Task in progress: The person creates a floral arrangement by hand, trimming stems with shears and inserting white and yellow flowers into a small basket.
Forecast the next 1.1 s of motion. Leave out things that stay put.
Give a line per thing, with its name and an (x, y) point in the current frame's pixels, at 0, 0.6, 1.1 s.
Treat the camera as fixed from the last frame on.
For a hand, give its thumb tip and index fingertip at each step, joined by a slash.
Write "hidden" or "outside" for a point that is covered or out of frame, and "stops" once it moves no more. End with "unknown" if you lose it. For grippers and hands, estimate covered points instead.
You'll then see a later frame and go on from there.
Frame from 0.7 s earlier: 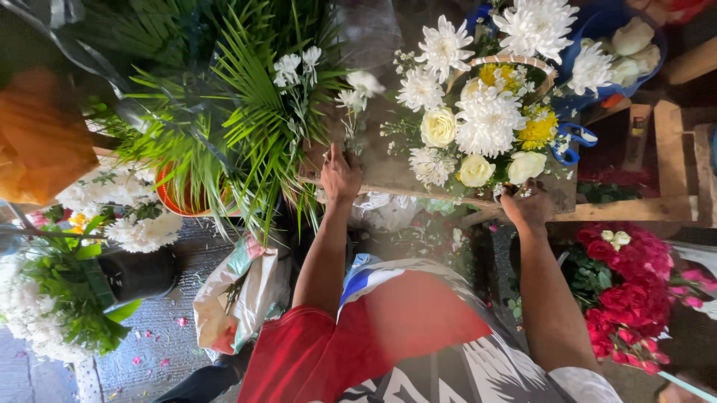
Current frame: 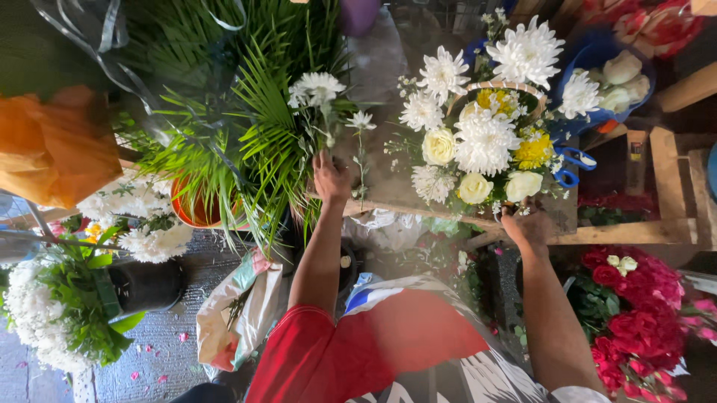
white chrysanthemum stem: (361, 151) (351, 139) (363, 120)
left hand: (336, 156)/(335, 159) (363, 176)/(358, 172) (382, 173)/(383, 174)

